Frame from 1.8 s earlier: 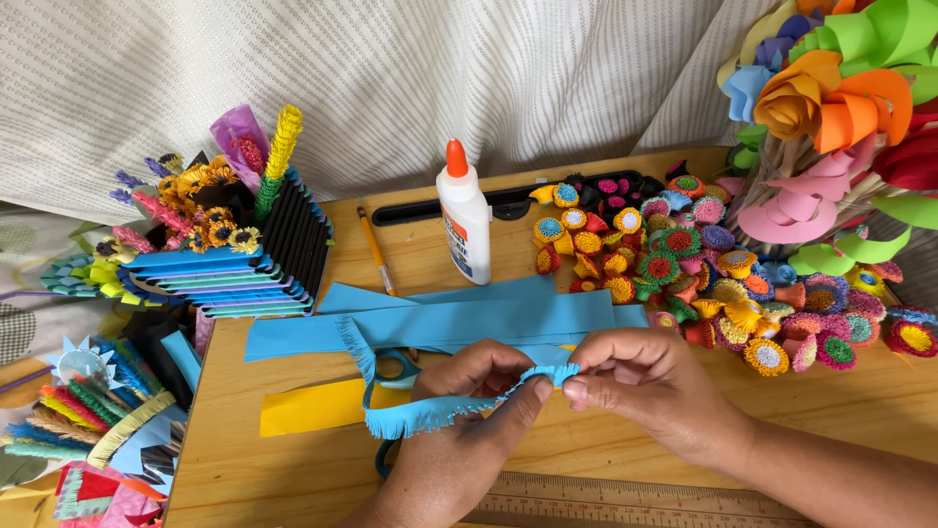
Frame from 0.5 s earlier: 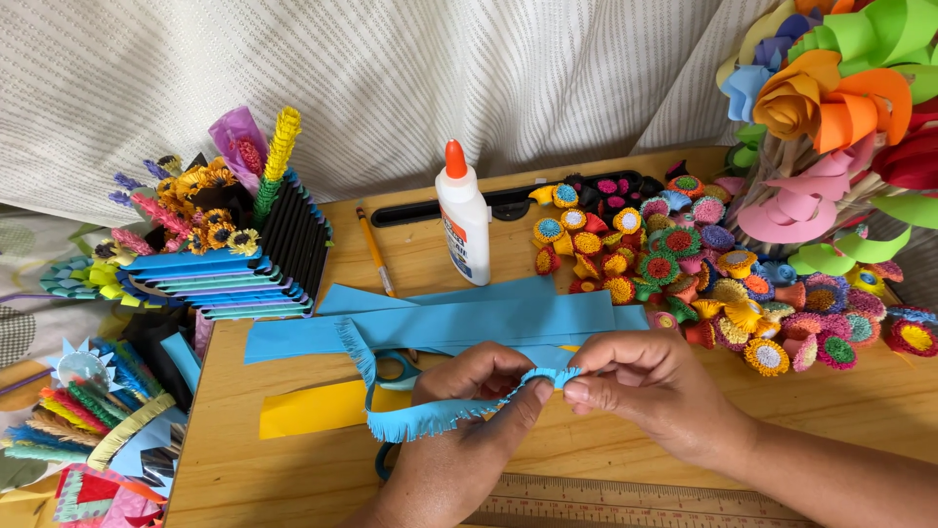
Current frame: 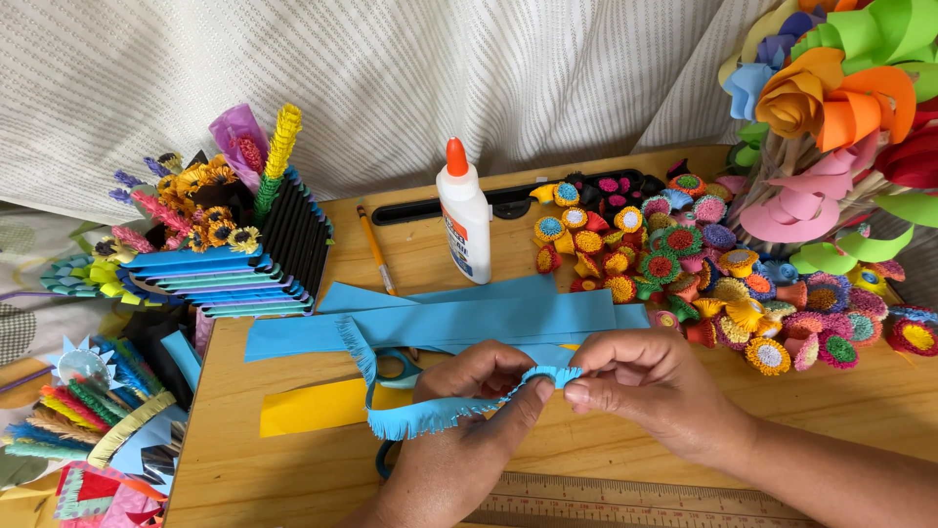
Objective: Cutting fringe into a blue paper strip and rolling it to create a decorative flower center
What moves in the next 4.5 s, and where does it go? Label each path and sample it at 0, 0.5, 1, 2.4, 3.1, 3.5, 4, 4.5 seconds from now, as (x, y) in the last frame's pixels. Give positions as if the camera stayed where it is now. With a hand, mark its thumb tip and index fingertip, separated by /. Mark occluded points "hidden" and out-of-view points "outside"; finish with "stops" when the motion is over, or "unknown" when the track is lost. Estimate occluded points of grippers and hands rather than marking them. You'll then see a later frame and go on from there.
fringed blue paper strip: (428, 415) (428, 412) (430, 418) (431, 427) (432, 426) (435, 432) stops

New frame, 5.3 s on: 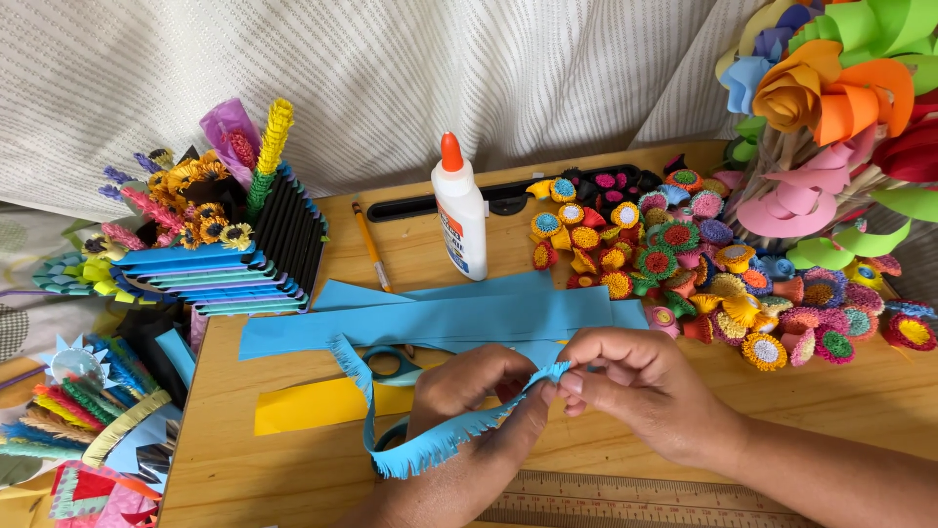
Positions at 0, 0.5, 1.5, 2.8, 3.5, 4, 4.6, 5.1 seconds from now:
left hand: (546, 383)/(536, 398) (545, 384)/(534, 398) (544, 383)/(533, 396) (549, 385)/(539, 390) (556, 389)/(549, 388) (545, 373)/(545, 377) (546, 377)/(548, 381) (548, 383)/(551, 384)
right hand: (566, 385)/(562, 388) (564, 390)/(563, 389) (566, 396)/(560, 386) (564, 382)/(562, 377) (568, 370)/(563, 366) (568, 375)/(563, 369) (563, 381)/(569, 374) (564, 388)/(572, 381)

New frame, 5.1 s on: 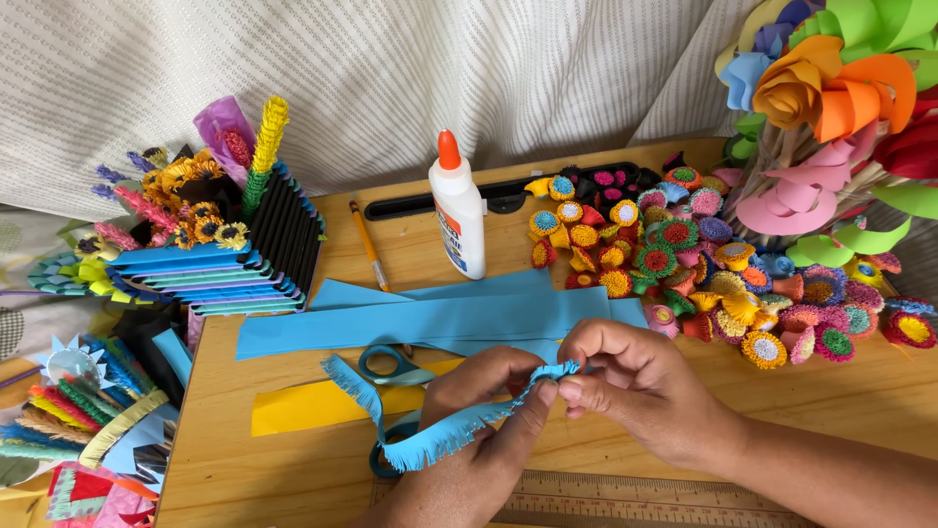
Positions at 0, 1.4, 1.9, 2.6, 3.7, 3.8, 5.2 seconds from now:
fringed blue paper strip: (438, 437) (440, 436) (440, 440) (441, 444) (431, 424) stops
left hand: (549, 384)/(552, 385) (553, 380)/(551, 381) (554, 384)/(553, 388) (559, 390)/(555, 389) (575, 410)/(558, 396) (566, 406)/(557, 400) (544, 377)/(539, 382)
right hand: (565, 390)/(573, 382) (568, 387)/(569, 379) (567, 397)/(573, 385) (567, 397)/(576, 387) (557, 412)/(576, 406) (553, 413)/(580, 409) (565, 392)/(565, 389)

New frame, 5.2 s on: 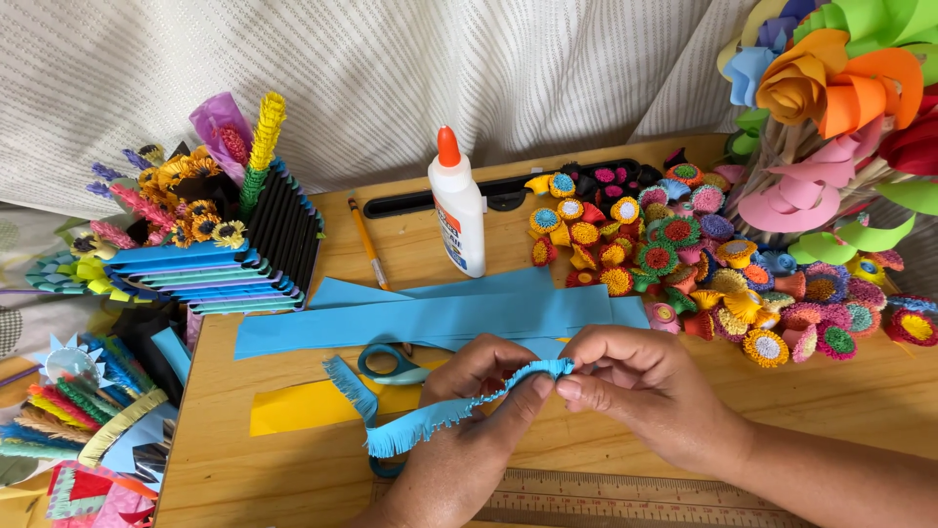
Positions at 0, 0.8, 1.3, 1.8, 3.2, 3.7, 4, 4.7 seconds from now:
fringed blue paper strip: (427, 419) (429, 425) (433, 424) (434, 429) (439, 419) (415, 387) (363, 447) (366, 458)
left hand: (545, 375)/(540, 380) (549, 379)/(543, 386) (545, 377)/(537, 381) (549, 383)/(540, 392) (550, 403)/(552, 379) (573, 435)/(520, 455) (552, 416)/(540, 376) (534, 408)/(529, 398)
right hand: (566, 390)/(565, 387) (565, 384)/(558, 380) (567, 382)/(570, 381) (564, 394)/(577, 386) (556, 406)/(575, 393) (558, 392)/(577, 378) (553, 421)/(573, 404) (551, 418)/(570, 405)

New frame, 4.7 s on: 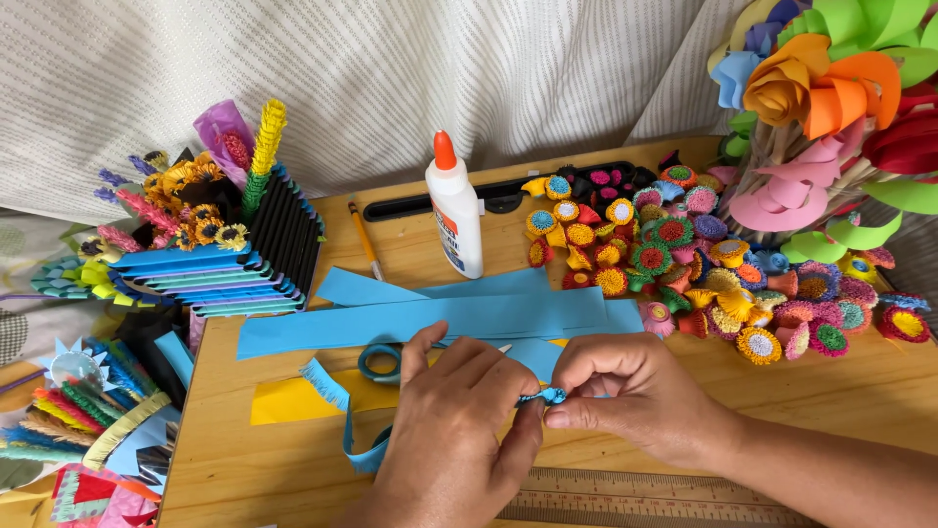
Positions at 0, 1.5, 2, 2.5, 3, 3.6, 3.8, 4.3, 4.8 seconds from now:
left hand: (531, 409)/(526, 398) (539, 385)/(539, 383) (537, 392)/(546, 375) (543, 393)/(548, 365) (533, 391)/(535, 361) (535, 395)/(537, 363) (535, 395)/(536, 361) (537, 402)/(541, 364) (533, 405)/(543, 365)
right hand: (549, 419)/(567, 406) (562, 392)/(548, 384) (560, 400)/(550, 391) (557, 393)/(550, 387) (558, 387)/(544, 379) (556, 391)/(548, 385) (557, 396)/(551, 387) (556, 399)/(561, 388) (558, 398)/(562, 385)

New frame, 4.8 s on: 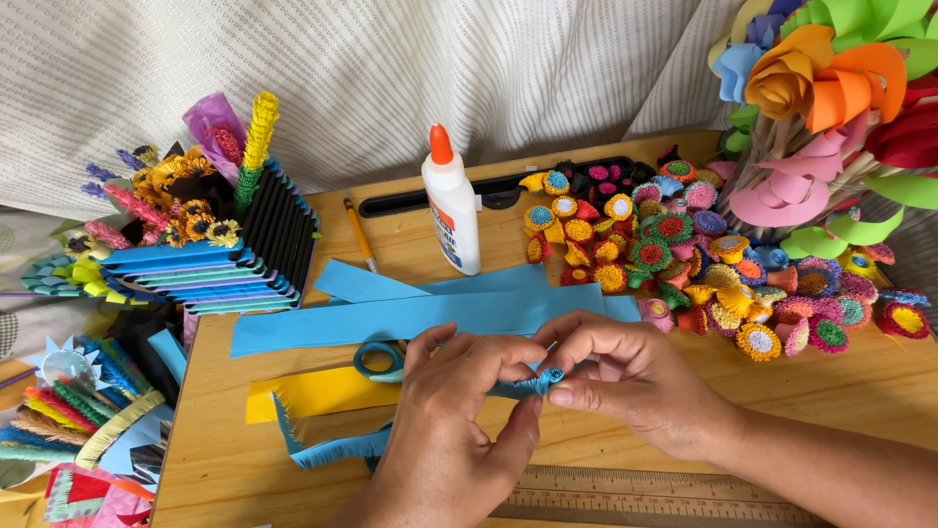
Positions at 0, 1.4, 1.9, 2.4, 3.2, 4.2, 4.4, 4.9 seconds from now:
left hand: (532, 402)/(542, 361) (537, 406)/(569, 390) (533, 401)/(549, 369) (533, 403)/(552, 365) (528, 393)/(558, 375) (520, 386)/(546, 374) (519, 386)/(544, 370) (525, 396)/(545, 348)
right hand: (557, 395)/(561, 382) (554, 416)/(565, 398) (555, 410)/(558, 390) (553, 411)/(569, 390) (550, 421)/(557, 388) (548, 403)/(541, 380) (550, 391)/(540, 375) (550, 397)/(561, 382)

